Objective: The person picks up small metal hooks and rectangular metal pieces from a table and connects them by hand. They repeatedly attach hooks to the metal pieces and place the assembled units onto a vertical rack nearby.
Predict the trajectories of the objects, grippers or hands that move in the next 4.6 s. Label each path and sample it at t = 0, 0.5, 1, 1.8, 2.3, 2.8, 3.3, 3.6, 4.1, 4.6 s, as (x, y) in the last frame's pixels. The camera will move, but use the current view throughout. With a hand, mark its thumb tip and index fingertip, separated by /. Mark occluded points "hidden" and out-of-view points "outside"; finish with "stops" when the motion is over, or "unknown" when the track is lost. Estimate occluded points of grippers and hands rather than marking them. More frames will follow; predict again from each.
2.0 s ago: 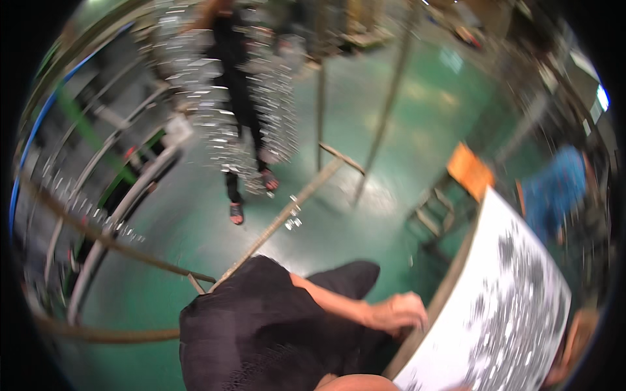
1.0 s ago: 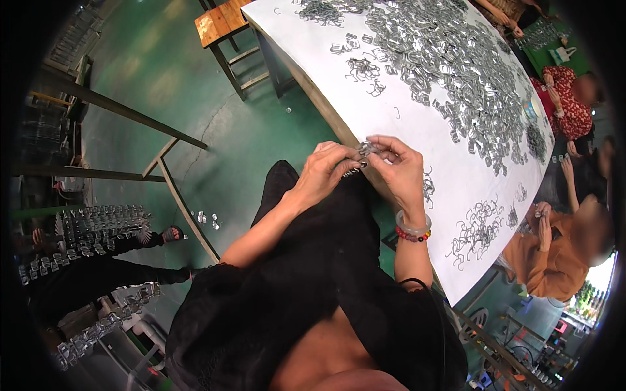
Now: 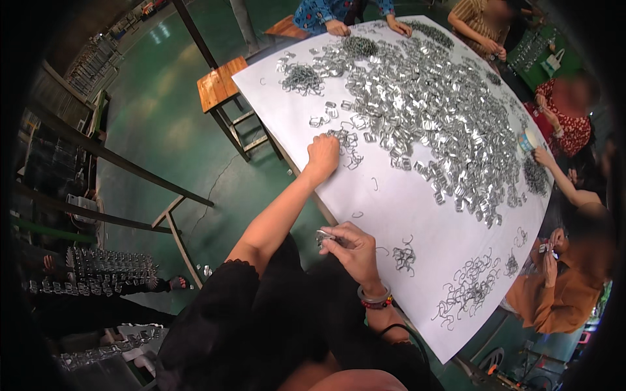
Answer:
chain of metal buckles and hooks: (325, 238) (314, 246) (312, 250) (279, 228) (268, 223) (306, 228) (314, 232) (322, 234) (323, 242) (317, 246)
rectangular metal buckle: hidden hidden hidden hidden (361, 188) (313, 211) hidden hidden hidden hidden
small wire hook: hidden (323, 132) (324, 219) (291, 173) (276, 175) hidden hidden hidden hidden hidden
small wire hook: hidden hidden hidden hidden hidden hidden hidden hidden (336, 166) (323, 194)
left hand: (329, 149)/(329, 147) (326, 138)/(325, 139) (316, 231)/(319, 225) (288, 195)/(294, 183) (275, 190)/(279, 181) (307, 225)/(307, 219) (305, 200)/(307, 187) (329, 143)/(326, 140) (334, 169)/(336, 168) (317, 207)/(319, 203)
right hand: (326, 241)/(321, 229) (324, 240)/(322, 229) (330, 237)/(333, 225) (444, 188)/(450, 180) (367, 188)/(364, 177) (319, 217)/(319, 202) (325, 233)/(323, 222) (327, 237)/(325, 226) (335, 234)/(335, 223) (330, 237)/(331, 226)

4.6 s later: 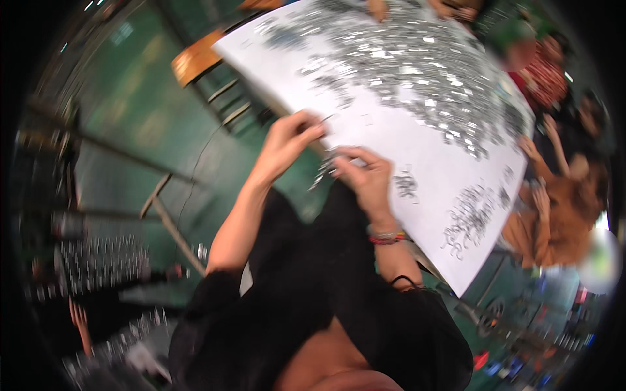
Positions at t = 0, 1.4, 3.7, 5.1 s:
chain of metal buckles and hooks: (325, 170) (118, 333) hidden hidden
right hand: (338, 159)/(336, 149) (294, 138)/(296, 134) (294, 132)/(291, 132) unknown

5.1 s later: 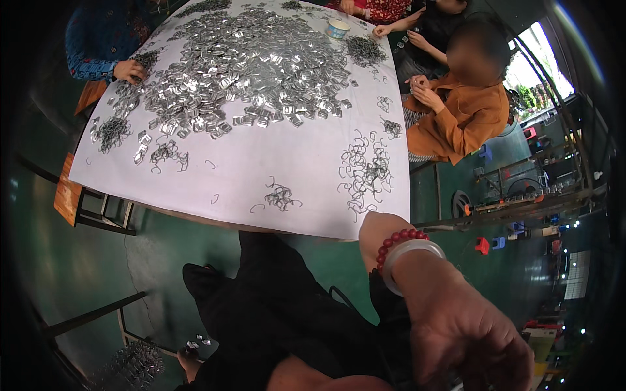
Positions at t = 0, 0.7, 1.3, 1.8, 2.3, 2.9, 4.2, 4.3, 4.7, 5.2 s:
chain of metal buckles and hooks: hidden hidden hidden hidden hidden hidden (254, 175) (239, 186) (227, 217) (216, 221)
left hand: (193, 348)/(194, 349) (188, 346)/(189, 347) (188, 354)/(189, 356) (191, 351)/(192, 352) (184, 343)/(184, 343) (137, 238)/(137, 235) (177, 179)/(174, 183) (186, 189)/(186, 187) (219, 218)/(218, 214) (208, 223)/(207, 220)
right hand: outside outside outside outside (480, 361)/(494, 349) (262, 379)/(228, 390) (261, 177)/(257, 161) (244, 187)/(239, 172) (230, 215)/(229, 205) (247, 172)/(241, 168)

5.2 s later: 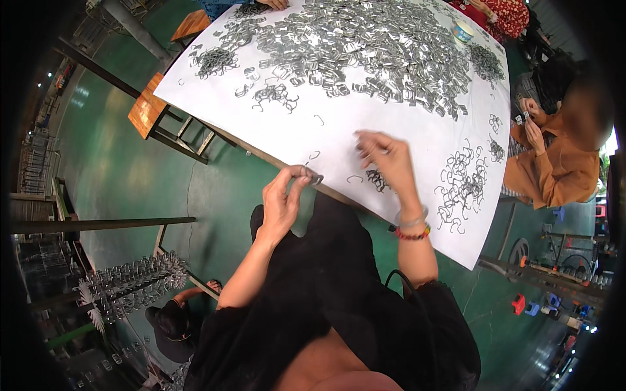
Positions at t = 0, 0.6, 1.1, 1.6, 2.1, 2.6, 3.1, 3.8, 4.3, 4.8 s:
chain of metal buckles and hooks: (314, 178) (310, 180) (307, 161) (298, 148) (298, 164) (222, 186) (192, 188) (216, 212) (200, 196) (199, 194)
rectangular metal buckle: hidden (336, 144) (311, 151) hidden hidden hidden hidden hidden hidden hidden
rectangular metal buckle: (247, 153) (247, 153) (247, 153) (247, 153) (247, 153) (247, 153) (247, 153) (242, 170) (237, 188) (196, 185)
left hand: (306, 177)/(305, 173) (305, 179)/(304, 174) (302, 171)/(302, 167) (256, 123)/(251, 113) (260, 114)/(258, 110) (183, 175)/(184, 171) (188, 194)/(185, 193) (209, 212)/(208, 214) (204, 203)/(200, 202) (205, 198)/(200, 195)
right hand: (362, 142)/(356, 135) (337, 146)/(334, 132) (311, 157)/(310, 144) (306, 147)/(304, 137) (306, 162)/(303, 146) (224, 182)/(219, 173) (198, 176)/(194, 175) (252, 154)/(256, 150) (238, 190)/(237, 186) (199, 188)/(193, 179)

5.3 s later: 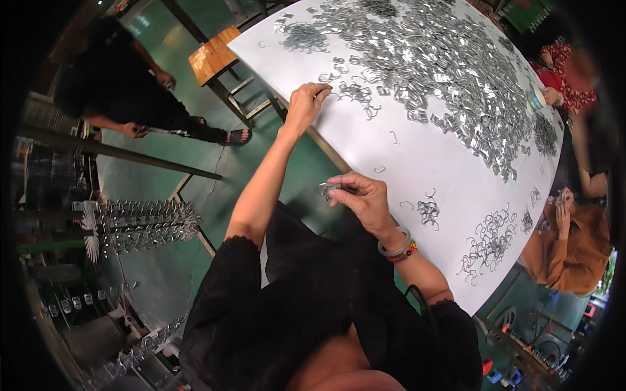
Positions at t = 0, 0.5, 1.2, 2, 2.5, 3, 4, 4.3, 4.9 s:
chain of metal buckles and hooks: (330, 190) (348, 188) (336, 192) (360, 193) (352, 190) (349, 193) (353, 187) (358, 193) (359, 193)
rectangular metal buckle: hidden hidden hidden hidden hidden hidden hidden (442, 121) (368, 181)
small wire hook: hidden (335, 112) (334, 177) hidden hidden hidden hidden hidden hidden
left hand: (327, 92)/(327, 89) (329, 116)/(330, 115) (332, 184)/(329, 180) (354, 197)/(352, 189) (348, 132)/(348, 123) (349, 101)/(354, 93) (348, 189)/(347, 185) (351, 193)/(353, 189) (355, 194)/(353, 182)
right hand: (333, 193)/(328, 182) (353, 190)/(350, 181) (389, 150)/(380, 141) (366, 186)/(368, 175) (357, 194)/(357, 188) (352, 196)/(351, 190) (424, 112)/(429, 111) (430, 121)/(437, 119) (371, 186)/(371, 175)

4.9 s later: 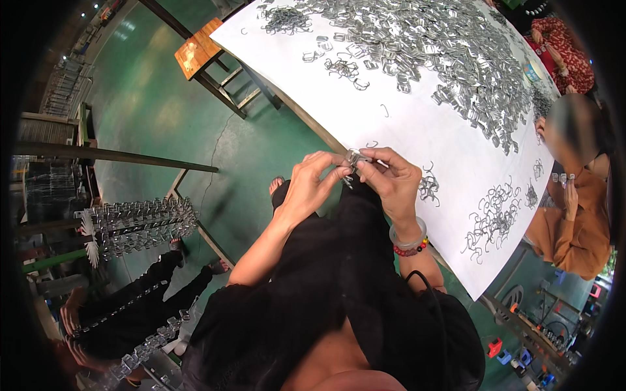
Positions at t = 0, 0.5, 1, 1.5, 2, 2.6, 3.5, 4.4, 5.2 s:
chain of metal buckles and hooks: (350, 172) (340, 174) (349, 169) (356, 168) (351, 158) (356, 162) (335, 177) (334, 198) (372, 162)
small wire hook: hidden hidden (351, 115) (364, 150) hidden hidden hidden hidden hidden
left hand: (346, 174)/(343, 162) (352, 88)/(349, 86) (342, 119)/(342, 113) (351, 164)/(349, 154) (342, 159)/(339, 158) (350, 170)/(349, 163) (363, 94)/(361, 90) (355, 82)/(353, 79) (349, 179)/(343, 169)
right hand: (362, 164)/(361, 152) (348, 178)/(345, 172) (354, 171)/(354, 161) (363, 164)/(364, 154) (408, 82)/(405, 72) (367, 154)/(368, 138) (342, 184)/(341, 173) (343, 202)/(342, 195) (361, 167)/(364, 156)

